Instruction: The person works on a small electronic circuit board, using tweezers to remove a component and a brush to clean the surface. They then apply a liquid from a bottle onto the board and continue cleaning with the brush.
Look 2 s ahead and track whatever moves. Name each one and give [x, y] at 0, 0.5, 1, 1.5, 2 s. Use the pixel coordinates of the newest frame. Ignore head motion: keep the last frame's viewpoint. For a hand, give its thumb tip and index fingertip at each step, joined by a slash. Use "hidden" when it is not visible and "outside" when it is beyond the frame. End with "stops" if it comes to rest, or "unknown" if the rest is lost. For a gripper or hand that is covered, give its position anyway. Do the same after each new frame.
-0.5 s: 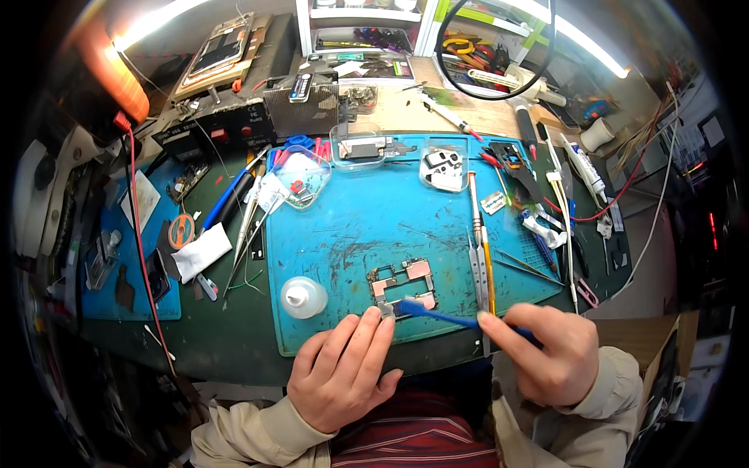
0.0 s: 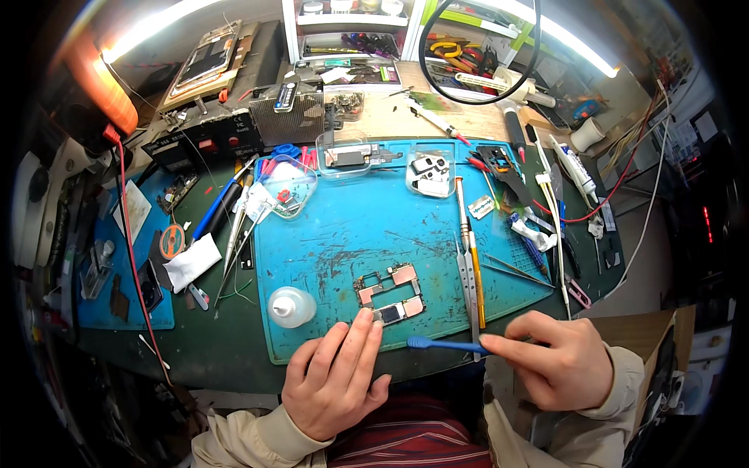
blue cleaning brush: [474, 347] [467, 336] [485, 329] [462, 353] [457, 329]
left hand: [382, 371]/[370, 329] [385, 373]/[369, 332] [388, 372]/[370, 332] [383, 378]/[362, 337] [379, 383]/[356, 343]
right hand: [519, 352]/[485, 328] [519, 350]/[484, 327] [530, 347]/[503, 323] [514, 368]/[482, 344] [500, 352]/[472, 319]

